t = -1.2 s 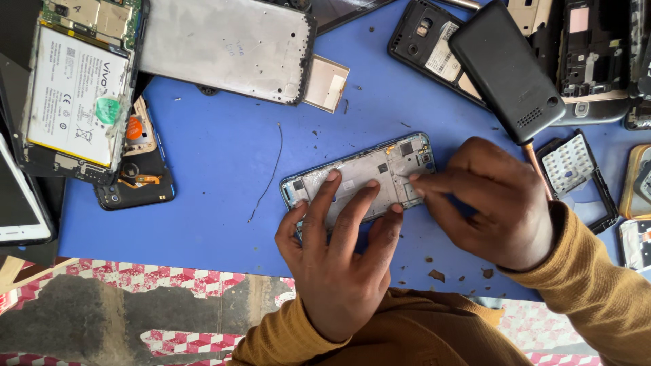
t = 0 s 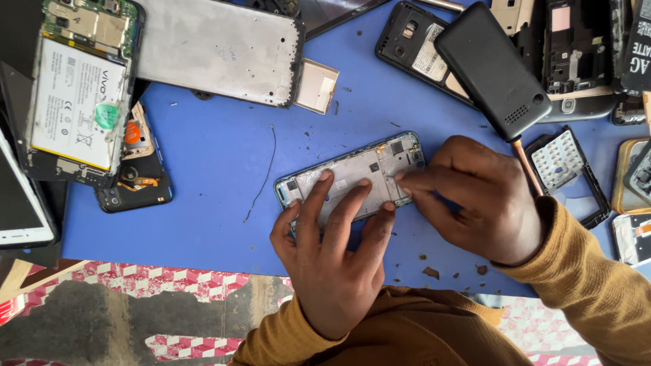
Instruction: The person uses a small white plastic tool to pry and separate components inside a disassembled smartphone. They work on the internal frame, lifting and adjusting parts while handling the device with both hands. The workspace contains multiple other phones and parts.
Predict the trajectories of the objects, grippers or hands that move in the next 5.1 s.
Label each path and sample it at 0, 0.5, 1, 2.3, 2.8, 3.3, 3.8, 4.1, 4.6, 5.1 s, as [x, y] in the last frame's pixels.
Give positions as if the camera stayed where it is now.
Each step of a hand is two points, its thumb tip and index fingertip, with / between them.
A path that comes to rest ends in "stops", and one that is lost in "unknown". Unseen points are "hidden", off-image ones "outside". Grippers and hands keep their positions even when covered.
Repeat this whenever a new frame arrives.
silver phone midframe with blue rim: [351, 183] [351, 184] [351, 180] [353, 188] [353, 188] [353, 188] [348, 191] [361, 190] [366, 176] [368, 172]
small thin pry tool: [393, 178] [412, 179] [407, 172] [414, 170] [422, 173] [423, 167] [409, 164] [455, 134] [379, 167] [377, 148]
left hand: [380, 219]/[387, 211] [381, 222]/[389, 211] [380, 222]/[386, 215] [371, 314]/[371, 321] [319, 241]/[299, 236] [306, 240]/[261, 209] [332, 232]/[255, 190] [374, 229]/[308, 173] [381, 213]/[320, 165] [386, 211]/[329, 168]
right hand: [412, 188]/[406, 177] [424, 188]/[424, 175] [426, 187]/[421, 170] [431, 189]/[431, 168] [433, 180]/[437, 164] [456, 163]/[440, 169] [434, 173]/[421, 168] [485, 145]/[470, 138] [395, 175]/[392, 169] [397, 159]/[390, 152]

